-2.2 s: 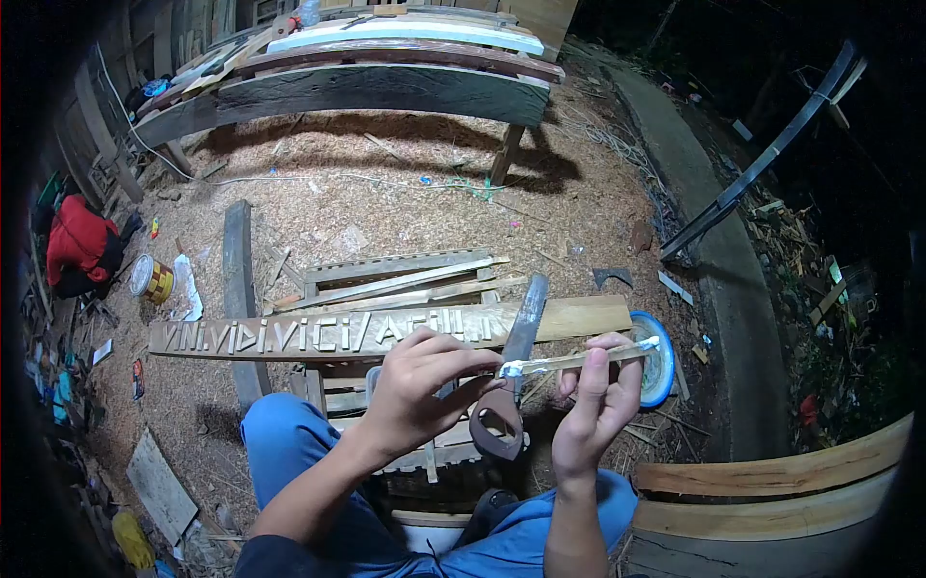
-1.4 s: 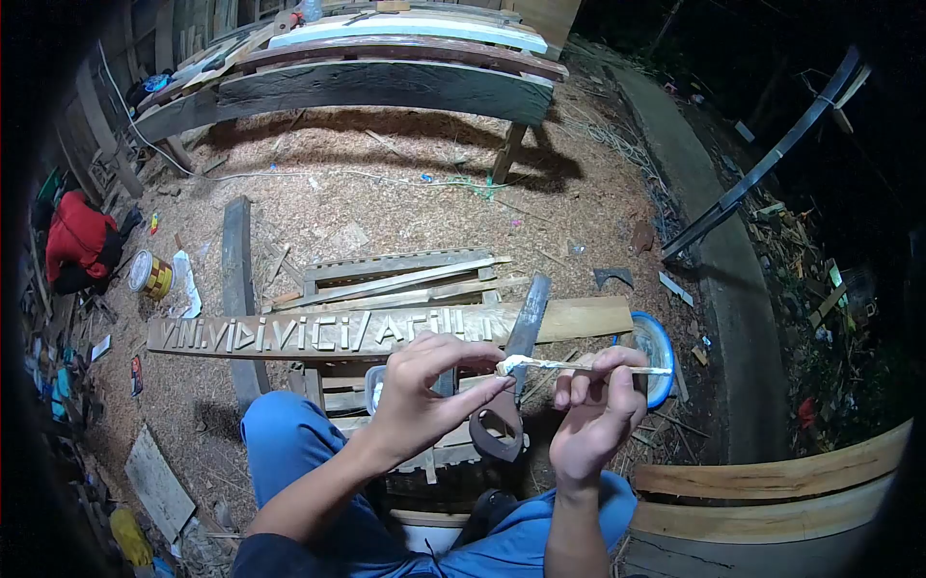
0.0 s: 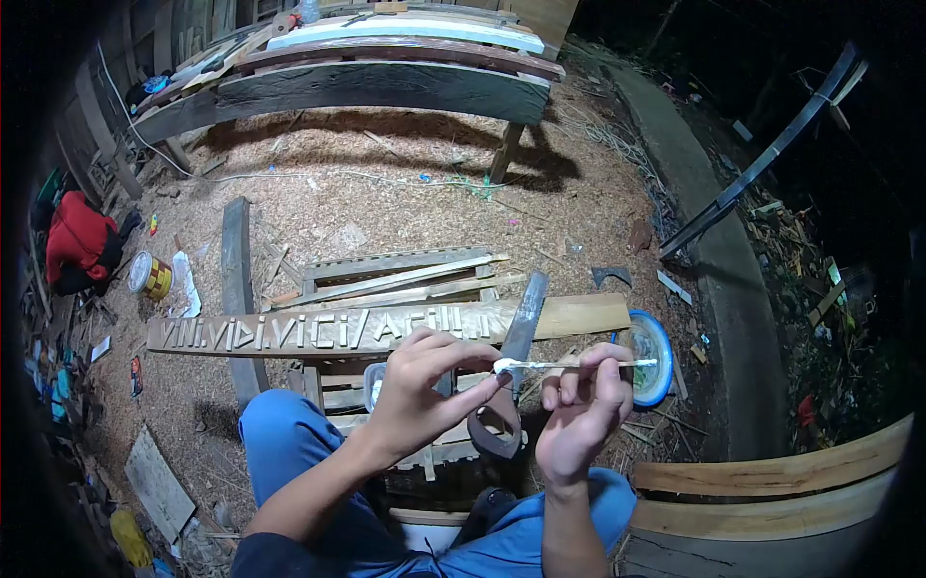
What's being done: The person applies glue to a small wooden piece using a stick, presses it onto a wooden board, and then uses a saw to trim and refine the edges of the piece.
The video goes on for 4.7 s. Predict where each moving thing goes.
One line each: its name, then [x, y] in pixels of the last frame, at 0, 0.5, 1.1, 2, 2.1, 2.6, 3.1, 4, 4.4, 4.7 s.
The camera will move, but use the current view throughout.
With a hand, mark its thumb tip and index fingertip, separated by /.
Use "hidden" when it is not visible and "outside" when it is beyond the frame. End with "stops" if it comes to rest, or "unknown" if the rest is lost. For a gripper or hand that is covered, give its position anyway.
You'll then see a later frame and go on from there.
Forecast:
thin glue applicator stick: [579, 364] [582, 363] [588, 362] [584, 365] [588, 367] [581, 372] [591, 377] stops
right hand: [613, 358]/[589, 357] [620, 358]/[596, 356] [627, 360]/[604, 354] [615, 362]/[594, 357] [625, 367]/[603, 362] [620, 362]/[593, 364] [636, 368]/[607, 370] [643, 359]/[612, 362] [645, 361]/[615, 363] [636, 362]/[605, 367]

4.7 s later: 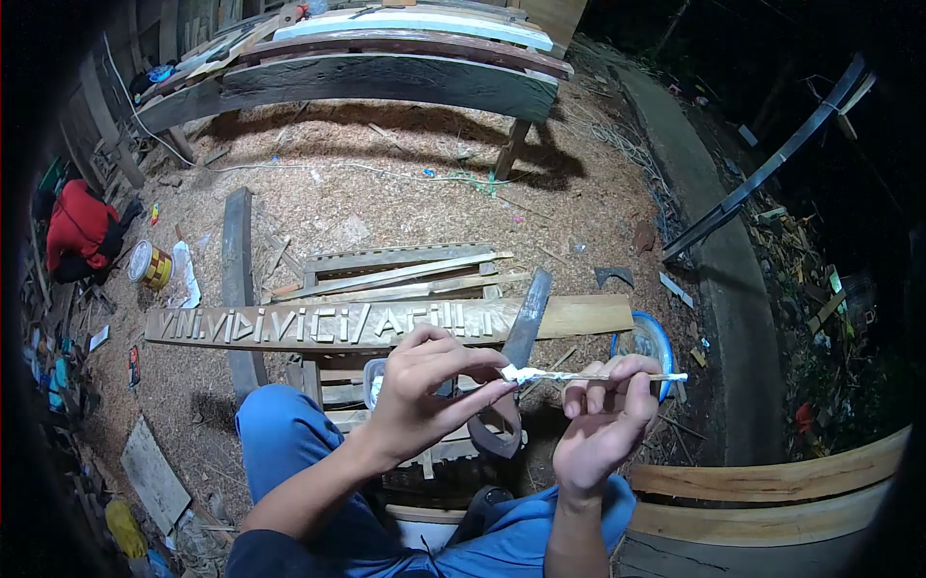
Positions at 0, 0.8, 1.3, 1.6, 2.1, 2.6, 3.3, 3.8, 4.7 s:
thin glue applicator stick: [600, 377] [605, 374] [600, 377] [598, 379] [594, 379] [578, 373] [450, 358] [408, 382] hidden
small wooden block piece: [509, 373] [511, 373] [509, 373] [510, 375] [506, 375] [488, 373] [395, 309] [381, 316] [491, 379]
left hand: [500, 385]/[501, 361] [500, 385]/[500, 360] [501, 385]/[502, 357] [503, 388]/[503, 360] [496, 386]/[500, 360] [477, 383]/[482, 357] [392, 320]/[384, 299] [377, 329]/[372, 307] [491, 395]/[492, 367]
right hand: [645, 367]/[613, 370] [654, 366]/[621, 364] [650, 368]/[617, 370] [650, 372]/[616, 372] [645, 371]/[610, 370] [618, 366]/[589, 365] [457, 349]/[448, 353] [405, 383]/[408, 377] [501, 388]/[499, 360]

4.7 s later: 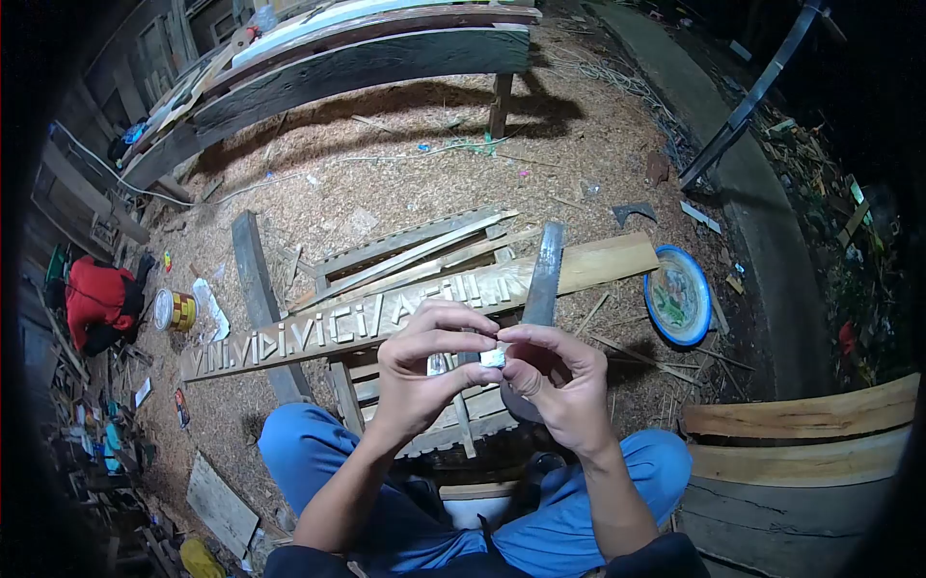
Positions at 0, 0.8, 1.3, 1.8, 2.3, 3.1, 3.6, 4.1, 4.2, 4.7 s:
small wooden block piece: [493, 357] [528, 369] [519, 357] [521, 355] [535, 325] [515, 281] [499, 265] stops
left hand: [497, 374]/[491, 344] [526, 383]/[525, 354] [518, 371]/[517, 347] [508, 373]/[508, 344] [478, 322]/[468, 298] [502, 310]/[492, 283] [506, 307]/[488, 250] [509, 309]/[484, 259] stops
right hand: [503, 366]/[499, 335] [538, 374]/[531, 353] [527, 364]/[513, 343] [526, 357]/[513, 337] [552, 325]/[546, 305] [521, 288]/[523, 278] [504, 270]/[504, 260] [504, 272]/[506, 264] [504, 272]/[506, 264] [512, 268]/[505, 261]

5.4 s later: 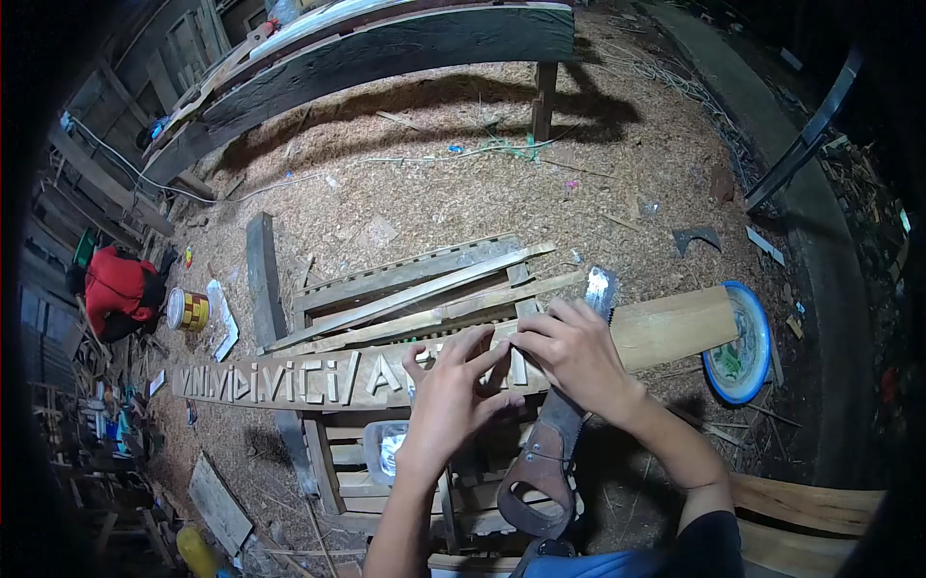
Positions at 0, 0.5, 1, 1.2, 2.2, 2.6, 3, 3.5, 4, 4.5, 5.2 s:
left hand: [521, 401]/[504, 342] [523, 402]/[506, 339] [524, 399]/[506, 339] [524, 398]/[502, 334] [524, 400]/[506, 335] [526, 395]/[507, 331] [524, 395]/[508, 335] [521, 393]/[508, 335] [525, 396]/[501, 325] [521, 397]/[491, 322] [523, 400]/[485, 322]
right hand: [536, 348]/[523, 336] [537, 345]/[524, 335] [537, 346]/[524, 335] [538, 343]/[526, 328] [538, 343]/[530, 336] [542, 341]/[525, 329] [547, 344]/[536, 337] [540, 346]/[536, 340] [545, 344]/[533, 333] [540, 352]/[536, 343] [539, 350]/[516, 309]

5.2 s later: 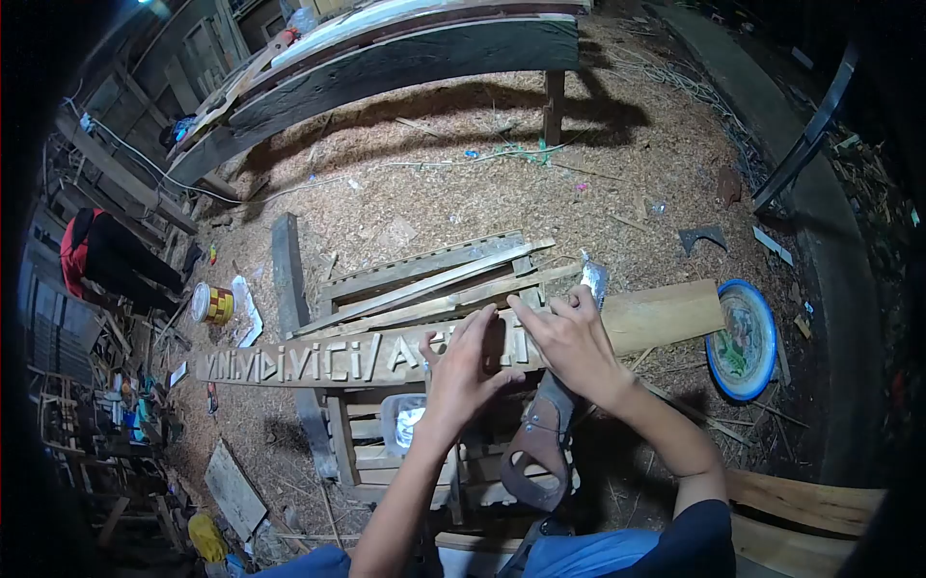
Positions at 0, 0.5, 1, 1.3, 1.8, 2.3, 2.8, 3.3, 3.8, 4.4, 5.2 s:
narrow pale wooden strip: [456, 488] [456, 488] [456, 488] [456, 488] [456, 488] [445, 463] [435, 466] [426, 489] [426, 489] [433, 472] [472, 425]
left hand: [522, 374]/[490, 305] [426, 443]/[409, 369] [451, 471]/[450, 409] [427, 465]/[410, 390] [416, 462]/[414, 392] [403, 457]/[405, 394] [403, 456]/[410, 385] [430, 428]/[431, 417] [438, 421]/[422, 415] [409, 396]/[400, 397] [426, 405]/[413, 409]
right hand: [537, 329]/[516, 292] [492, 379]/[484, 325] [456, 485]/[455, 451] [452, 466]/[450, 434] [442, 494]/[434, 448] [434, 487]/[428, 453] [432, 477]/[425, 449] [448, 464]/[450, 456] [438, 459]/[444, 454] [443, 483]/[449, 449] [509, 465]/[519, 416]

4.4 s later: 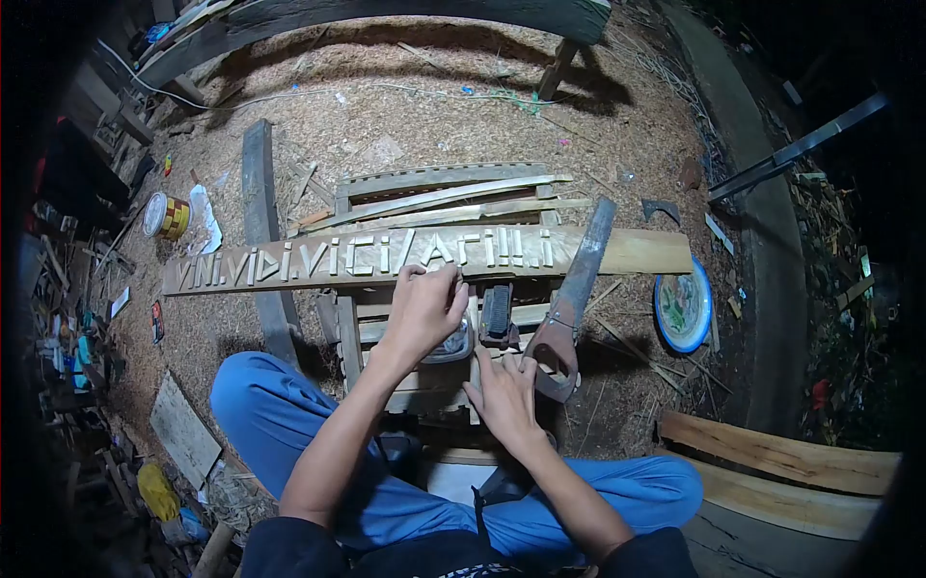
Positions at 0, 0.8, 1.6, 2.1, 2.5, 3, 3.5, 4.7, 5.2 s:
narrow pale wooden strip: [475, 364] [556, 300] [579, 292] [576, 286] [574, 287] [574, 287] [575, 288] [573, 290] [560, 285]
left hand: [466, 284]/[453, 287] [495, 290]/[481, 294] [524, 320]/[508, 315] [532, 317]/[515, 312] [532, 310]/[516, 302] [531, 318]/[521, 312] [543, 328]/[525, 324] [549, 315]/[540, 305] [543, 267]/[538, 256]
right hand: [470, 380]/[482, 343] [567, 343]/[575, 301] [574, 340]/[579, 302] [568, 335]/[579, 295] [566, 335]/[577, 295] [565, 337]/[578, 297] [570, 338]/[576, 298] [569, 335]/[576, 299] [553, 355]/[564, 308]

